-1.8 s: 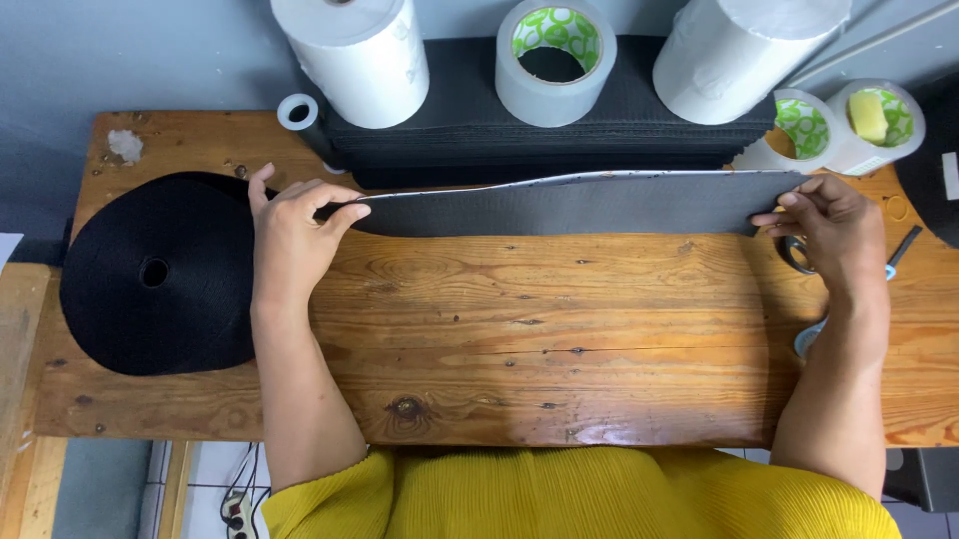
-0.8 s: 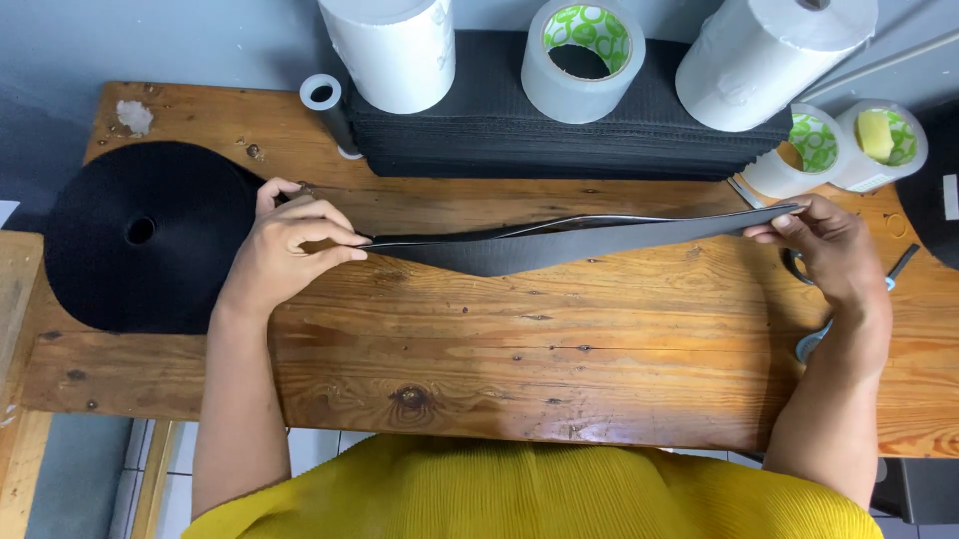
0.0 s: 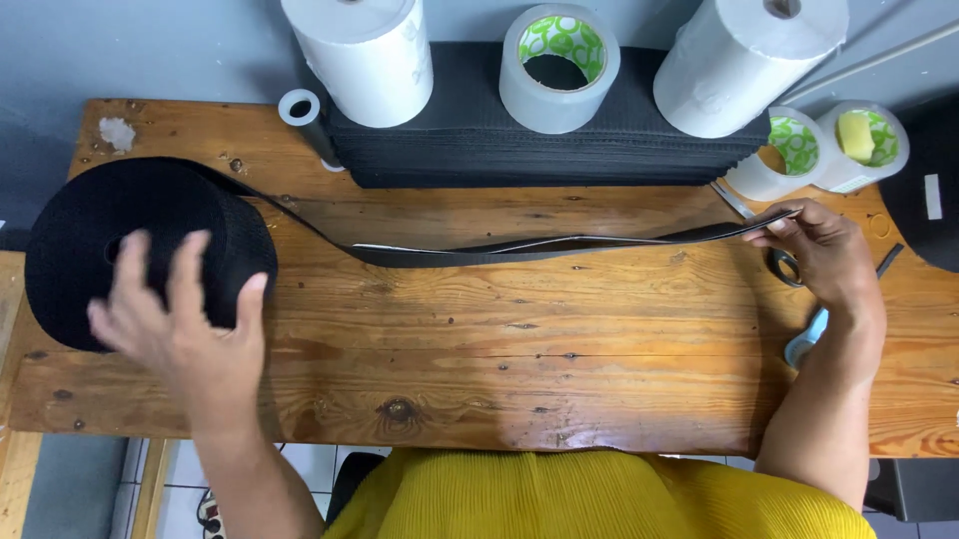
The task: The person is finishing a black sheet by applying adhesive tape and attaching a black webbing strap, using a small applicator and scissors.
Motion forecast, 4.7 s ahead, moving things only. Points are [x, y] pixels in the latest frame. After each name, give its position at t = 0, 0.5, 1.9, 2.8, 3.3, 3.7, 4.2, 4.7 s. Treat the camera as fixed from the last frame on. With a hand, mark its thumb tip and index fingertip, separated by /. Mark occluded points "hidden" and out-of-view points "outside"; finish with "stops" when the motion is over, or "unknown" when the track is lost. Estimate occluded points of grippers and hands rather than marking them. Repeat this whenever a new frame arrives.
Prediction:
black sheet with embossed logo: [566, 247] [570, 247] [583, 273] [569, 280] [566, 279] [563, 282] [565, 284] [572, 282]
roll of black webbing strap: [142, 252] [119, 255] [121, 238] [144, 238] [133, 237] [107, 239] [107, 239] [103, 231]
left hand: [261, 270]/[201, 236] [189, 324]/[158, 273] [395, 285]/[381, 297] [400, 322]/[401, 324] [420, 325]/[416, 299] [420, 325]/[416, 301] [396, 313]/[393, 283] [175, 299]/[120, 254]
right hand: [778, 217]/[767, 226] [785, 219]/[777, 228] [802, 268]/[781, 252] [753, 274]/[747, 264] [750, 274]/[739, 267] [624, 266]/[624, 243] [486, 322]/[467, 281] [492, 323]/[468, 278]

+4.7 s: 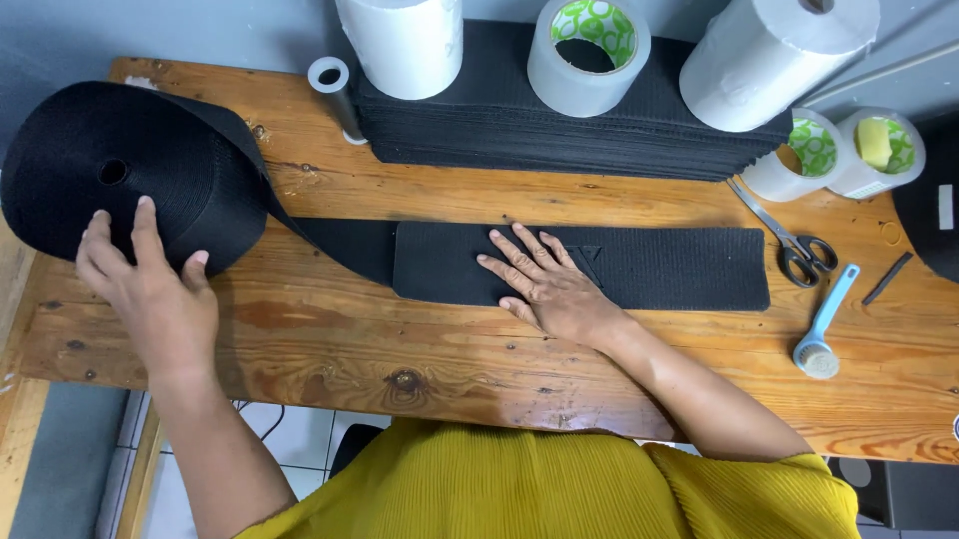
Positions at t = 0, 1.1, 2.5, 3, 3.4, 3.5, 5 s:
roll of black webbing strap: [132, 180] [151, 140] [153, 146] [158, 139] [158, 139] [158, 139] [183, 144]
left hand: [195, 253]/[148, 202] [340, 217]/[362, 210] [392, 235]/[381, 240] [341, 386]/[321, 418] [384, 326]/[406, 294] [397, 261]/[408, 227] [407, 232]/[399, 219]

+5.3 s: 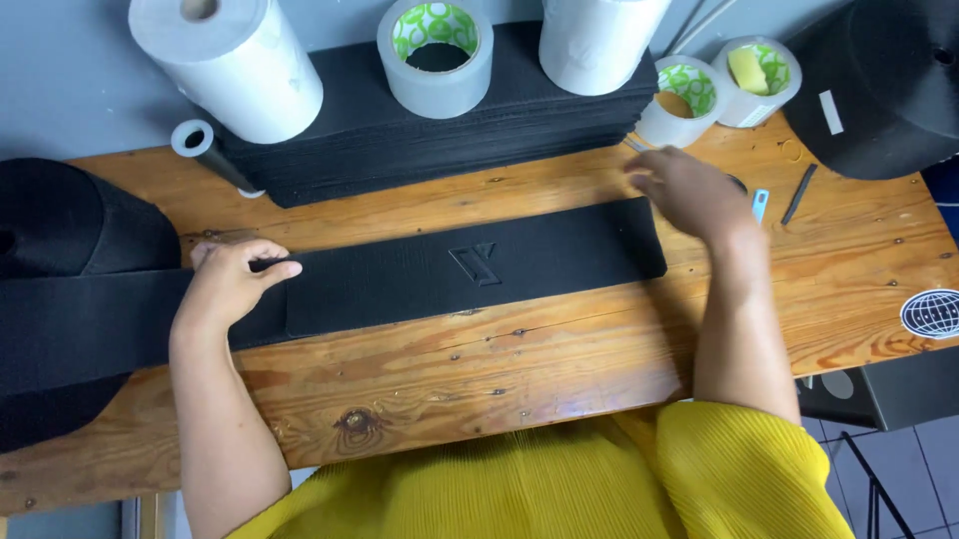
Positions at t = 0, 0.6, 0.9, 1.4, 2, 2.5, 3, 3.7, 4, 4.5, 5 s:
black sheet with embossed logo: [475, 265] [459, 250] [459, 248] [456, 250] [457, 263] [454, 265] stops
roll of black webbing strap: [67, 247] [79, 254] [67, 251] [51, 250] [67, 249] [81, 244] [87, 240] stops
left hand: [297, 266]/[290, 258] [278, 262]/[265, 256] [278, 262]/[265, 255] [278, 258]/[266, 253] [277, 268]/[265, 259] [274, 264]/[265, 254] [269, 262]/[268, 247] stops
right hand: [627, 182]/[625, 172] [626, 179]/[629, 194] [624, 189]/[629, 192] [614, 210]/[621, 191] [618, 227]/[612, 203] [620, 220]/[604, 198] [616, 216]/[608, 205] [618, 200]/[614, 201] [619, 200]/[613, 197] stops

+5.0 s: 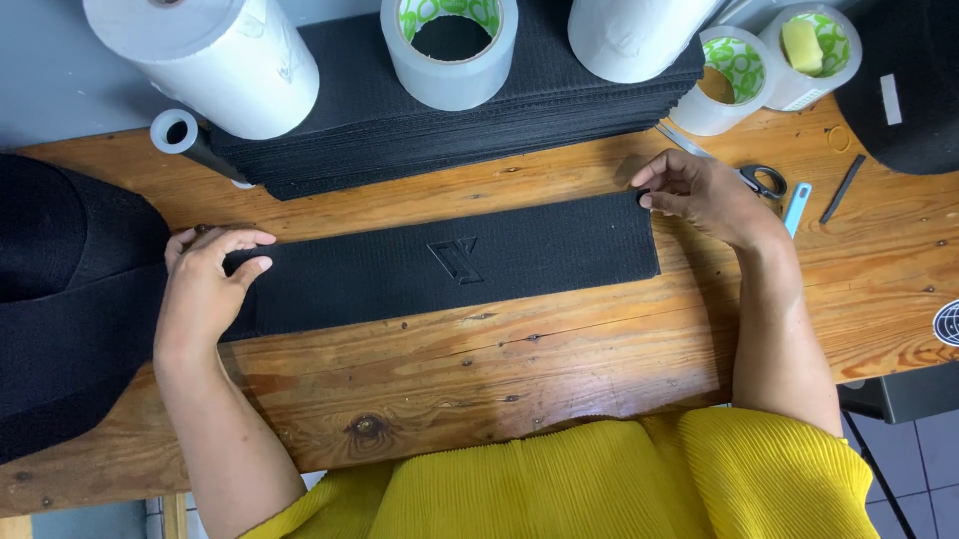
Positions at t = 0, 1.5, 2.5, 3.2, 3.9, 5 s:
black sheet with embossed logo: [457, 262] [462, 259] [502, 242] [527, 238] [521, 243] [503, 248]
roll of black webbing strap: [63, 255] [72, 252] [48, 235] [31, 238] [66, 240] [78, 239]
left hand: [267, 265]/[269, 240] [271, 263]/[275, 240] [316, 251]/[303, 242] [334, 251]/[331, 241] [329, 258]/[323, 249] [312, 259]/[306, 251]
right hand: [645, 201]/[637, 187] [653, 193]/[639, 180] [689, 168]/[681, 163] [716, 163]/[700, 156] [702, 164]/[697, 150] [685, 177]/[683, 156]

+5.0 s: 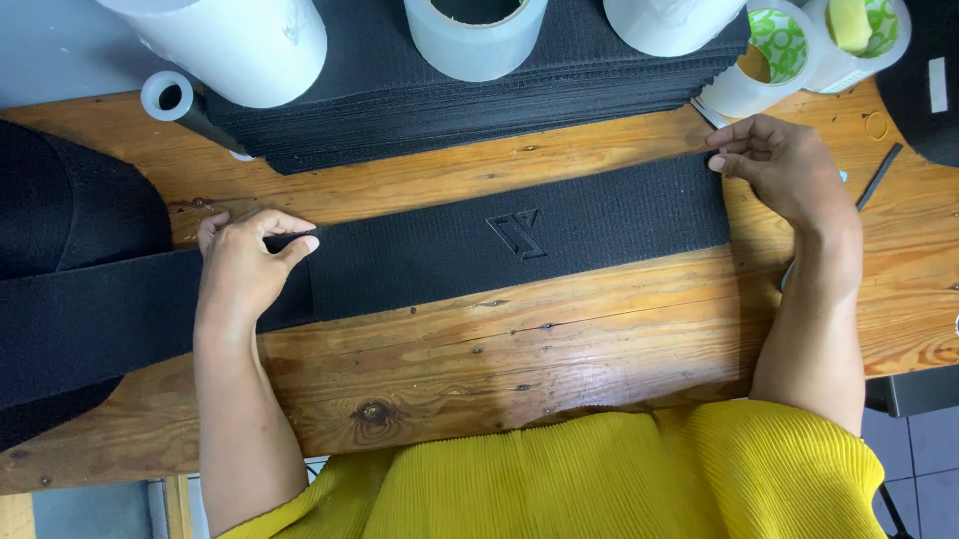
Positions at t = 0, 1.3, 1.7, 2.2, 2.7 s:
roll of black webbing strap: [63, 219] [50, 223] [42, 224] [53, 224] [51, 227]
right hand: [713, 165]/[712, 142] [700, 173]/[699, 159] [695, 198]/[698, 166] [691, 215]/[712, 200] [688, 213]/[713, 184]

